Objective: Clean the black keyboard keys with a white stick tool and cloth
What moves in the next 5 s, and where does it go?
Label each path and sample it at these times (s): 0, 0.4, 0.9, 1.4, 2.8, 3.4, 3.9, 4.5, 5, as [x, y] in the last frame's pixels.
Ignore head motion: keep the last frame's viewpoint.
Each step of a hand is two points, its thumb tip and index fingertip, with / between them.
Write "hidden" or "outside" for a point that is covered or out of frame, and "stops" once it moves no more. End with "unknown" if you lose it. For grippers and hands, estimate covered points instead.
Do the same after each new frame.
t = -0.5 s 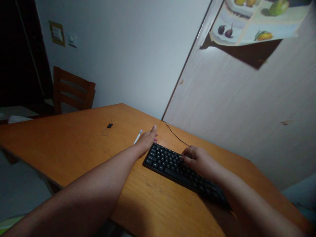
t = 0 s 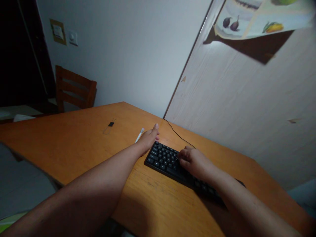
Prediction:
crumpled white cloth: [189, 160] [192, 164] [196, 169] hidden [178, 150] [201, 162] [219, 171] [214, 174] [227, 187]
right hand: [182, 160]/[179, 162] [187, 174]/[185, 177] [200, 171]/[198, 174] [186, 158]/[182, 158] [178, 151]/[176, 153] [172, 151]/[171, 152] [222, 172]/[219, 174] [217, 175]/[213, 178] [227, 186]/[224, 191]

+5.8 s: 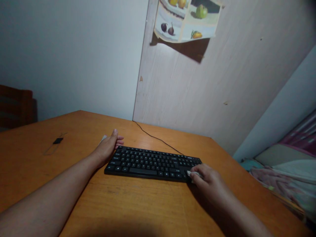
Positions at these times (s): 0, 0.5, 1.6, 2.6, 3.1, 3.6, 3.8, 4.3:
crumpled white cloth: [192, 174] [182, 182] [193, 181] [188, 163] [187, 156] [178, 154] hidden hidden
right hand: [194, 173]/[192, 177] [187, 183]/[186, 188] [197, 182]/[196, 187] unknown

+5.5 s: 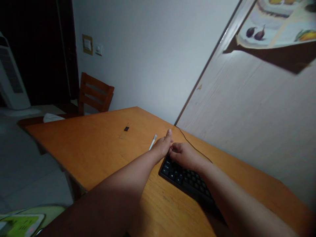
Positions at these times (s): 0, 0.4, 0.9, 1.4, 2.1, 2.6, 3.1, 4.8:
crumpled white cloth: hidden hidden hidden [240, 220] outside [276, 209] [267, 201] [178, 174]
left hand: [170, 131]/[174, 142] [168, 130]/[174, 142] [171, 130]/[174, 142] [170, 130]/[172, 142] [170, 130]/[171, 141] [171, 130]/[171, 141] [171, 131]/[171, 141] [177, 178]/[188, 171]
right hand: [171, 154]/[171, 157] [166, 169]/[165, 174] [186, 190]/[185, 193] [247, 225]/[244, 229] outside [280, 211]/[278, 216] [266, 202]/[268, 207] [201, 183]/[188, 176]

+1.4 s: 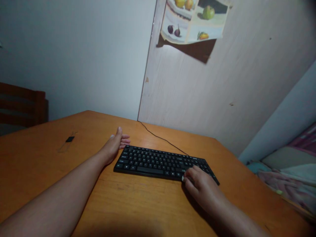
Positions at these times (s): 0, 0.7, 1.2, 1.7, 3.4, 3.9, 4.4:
crumpled white cloth: [183, 178] [220, 181] [207, 160] [203, 157] [128, 166] [31, 147] [46, 148]
left hand: [120, 128]/[130, 138] [120, 128]/[129, 138] [121, 128]/[129, 138] [122, 128]/[129, 138] [127, 169]/[136, 159] [27, 142]/[38, 138] [52, 141]/[33, 135]
right hand: [187, 179]/[186, 182] [222, 181]/[221, 186] [208, 159]/[208, 163] [203, 157]/[204, 160] [145, 165]/[138, 163] unknown

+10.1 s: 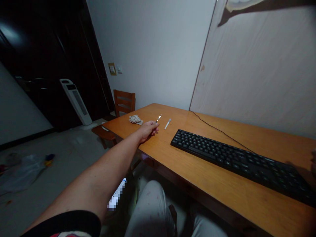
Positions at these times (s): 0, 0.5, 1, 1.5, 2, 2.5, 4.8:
black wire keycap puller: [157, 120] [156, 121] [156, 122] [158, 129] [160, 124] [173, 117] [261, 147]
left hand: [160, 124]/[157, 126] [159, 124]/[156, 126] [160, 124]/[157, 127] [162, 131]/[162, 131] [165, 126]/[165, 127] [179, 118]/[176, 122] unknown

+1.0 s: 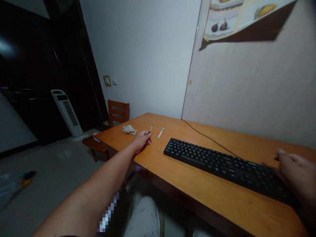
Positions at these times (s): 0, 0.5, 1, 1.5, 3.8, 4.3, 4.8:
black wire keycap puller: [149, 132] [152, 138] [154, 134] [166, 127] [243, 152] [244, 152] [253, 151]
left hand: [153, 134]/[151, 136] [156, 141]/[155, 140] [159, 135]/[158, 136] [171, 127]/[169, 131] unknown

